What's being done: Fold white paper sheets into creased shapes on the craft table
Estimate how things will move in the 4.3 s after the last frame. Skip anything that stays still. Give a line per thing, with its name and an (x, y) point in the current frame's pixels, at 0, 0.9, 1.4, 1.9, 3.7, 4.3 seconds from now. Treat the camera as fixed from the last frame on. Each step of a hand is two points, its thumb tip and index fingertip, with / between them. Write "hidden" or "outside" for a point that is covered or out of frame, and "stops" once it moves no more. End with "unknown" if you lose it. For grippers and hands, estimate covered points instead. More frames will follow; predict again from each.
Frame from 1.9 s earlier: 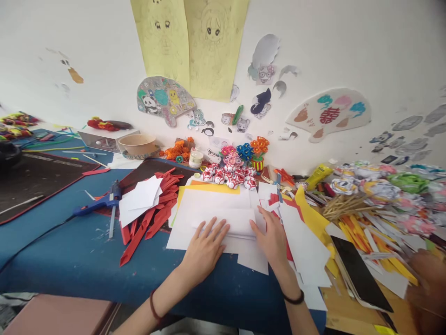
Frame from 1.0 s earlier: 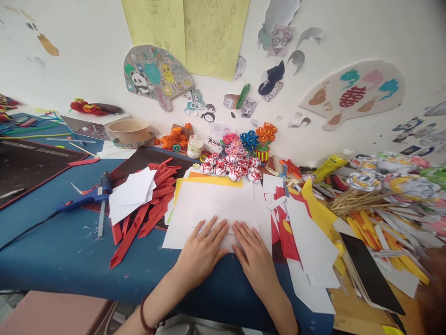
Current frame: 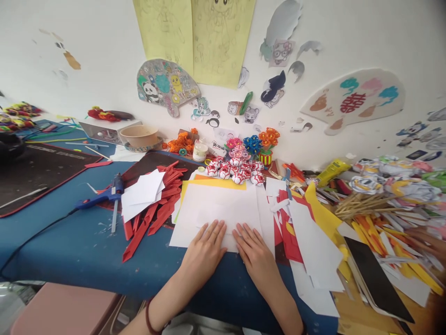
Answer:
white paper sheet: (229, 220) (221, 219) (221, 220) (223, 221) (229, 236) (229, 239)
left hand: (225, 245)/(229, 225) (196, 248)/(195, 234) (193, 226)/(192, 225) (198, 226)/(187, 233) (187, 241)/(194, 240) (193, 242)/(191, 245)
right hand: (240, 245)/(231, 230) (240, 245)/(230, 230) (239, 246)/(230, 230) (240, 246)/(231, 230) (256, 239)/(259, 225) (255, 236)/(260, 244)

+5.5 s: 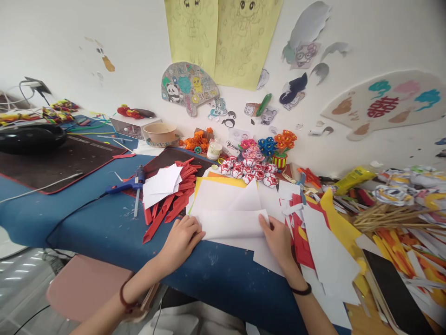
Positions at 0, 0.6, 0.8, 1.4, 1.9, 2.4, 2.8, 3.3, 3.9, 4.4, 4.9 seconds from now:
white paper sheet: (233, 224) (234, 220) (235, 221) (235, 222) (240, 223) (244, 217) stops
left hand: (204, 231)/(199, 238) (204, 230)/(198, 238) (204, 231)/(198, 237) (206, 234)/(200, 240) (206, 232)/(205, 235) (215, 213)/(210, 213) (214, 213)/(208, 216) (212, 215)/(208, 217) stops
right hand: (261, 216)/(270, 232) (226, 248)/(216, 233) (216, 253)/(206, 238) (217, 255)/(207, 240) (219, 254)/(209, 239) (218, 240)/(212, 224) stops

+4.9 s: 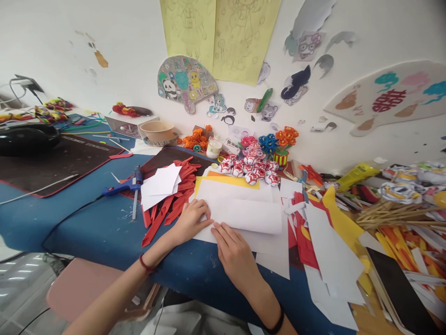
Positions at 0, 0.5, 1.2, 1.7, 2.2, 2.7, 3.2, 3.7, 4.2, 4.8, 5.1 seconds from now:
left hand: (213, 219)/(208, 220) (211, 220)/(207, 216) (207, 211)/(215, 207) (229, 213)/(247, 210) (233, 229)/(249, 222) (226, 235)/(251, 224) (224, 235)/(250, 224) (238, 235)/(252, 225) (231, 237)/(242, 226) (207, 232)/(218, 221) (216, 232)/(226, 221)
right hand: (221, 244)/(211, 229) (221, 243)/(211, 229) (230, 245)/(216, 230) (270, 232)/(262, 218) (273, 238)/(262, 222) (255, 243)/(246, 225) (269, 249)/(265, 235) (274, 245)/(268, 231) (269, 244)/(263, 233) (252, 238)/(246, 226) (236, 233)/(231, 224)

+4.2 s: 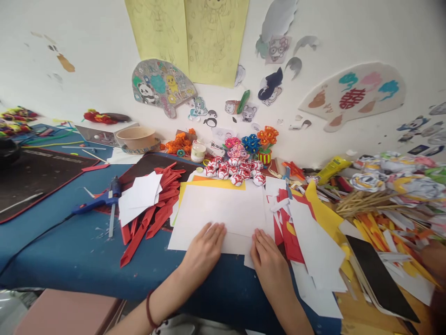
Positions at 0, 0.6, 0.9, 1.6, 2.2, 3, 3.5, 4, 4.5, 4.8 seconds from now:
white paper sheet: (231, 215) (226, 212) (225, 211) (228, 214) (232, 215) (226, 215) (226, 212) (223, 205) stops
left hand: (217, 243)/(228, 230) (191, 242)/(203, 229) (202, 240)/(212, 228) (214, 225)/(209, 231) (232, 236)/(222, 238) (194, 219)/(186, 224) (220, 209)/(215, 214) (214, 205)/(213, 213) stops
right hand: (255, 246)/(250, 235) (237, 242)/(232, 230) (222, 238)/(216, 230) (237, 241)/(231, 234) (248, 239)/(242, 244) (248, 239)/(243, 244) (225, 232)/(232, 240) (205, 228)/(209, 232) (205, 229)/(209, 233) (209, 231)/(216, 236)

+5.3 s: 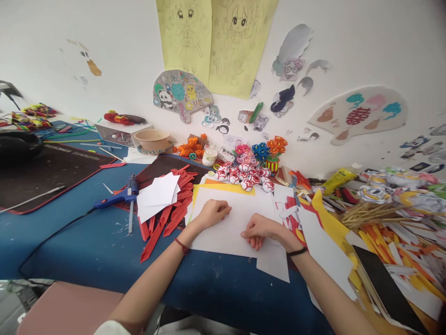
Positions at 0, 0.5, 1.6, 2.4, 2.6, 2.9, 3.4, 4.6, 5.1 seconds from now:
white paper sheet: (236, 213) (238, 215) (242, 217) (247, 221) (251, 219) (253, 210) (245, 224) (238, 219) (247, 224)
left hand: (230, 208)/(226, 216) (230, 208)/(227, 216) (231, 208)/(228, 215) (234, 218)/(234, 215) (235, 208)/(231, 206) (230, 189)/(227, 188) (217, 197)/(216, 192) (226, 204)/(226, 206) (245, 230)/(240, 220)
right hand: (239, 237)/(248, 243) (259, 243)/(270, 251) (277, 247)/(289, 258) (289, 242)/(275, 217) (281, 240)/(272, 216) (282, 226)/(277, 213) (286, 225)/(280, 216) (249, 229)/(246, 215) (253, 233)/(248, 221)

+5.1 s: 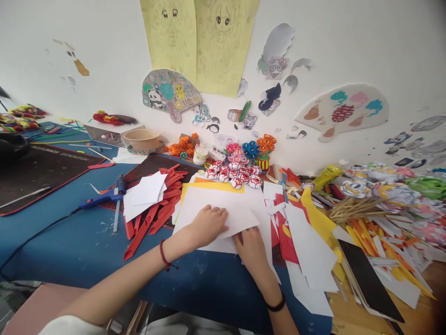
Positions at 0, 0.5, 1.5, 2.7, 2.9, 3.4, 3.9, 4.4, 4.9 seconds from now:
white paper sheet: (233, 221) (225, 222) (225, 227) (230, 230) stops
left hand: (229, 226)/(226, 217) (224, 241)/(227, 219) (217, 220)/(216, 212) (234, 217)/(226, 215) (231, 217)/(224, 214) (211, 214)/(203, 211) (195, 214)/(189, 210) (203, 201)/(202, 201) (204, 201)/(201, 204)
right hand: (239, 230)/(234, 218) (226, 222)/(220, 208) (238, 222)/(232, 212) (242, 222)/(237, 215) (242, 222)/(238, 214) (242, 223)/(237, 214) (241, 223)/(236, 214) (232, 211)/(231, 215) (203, 214)/(212, 220)

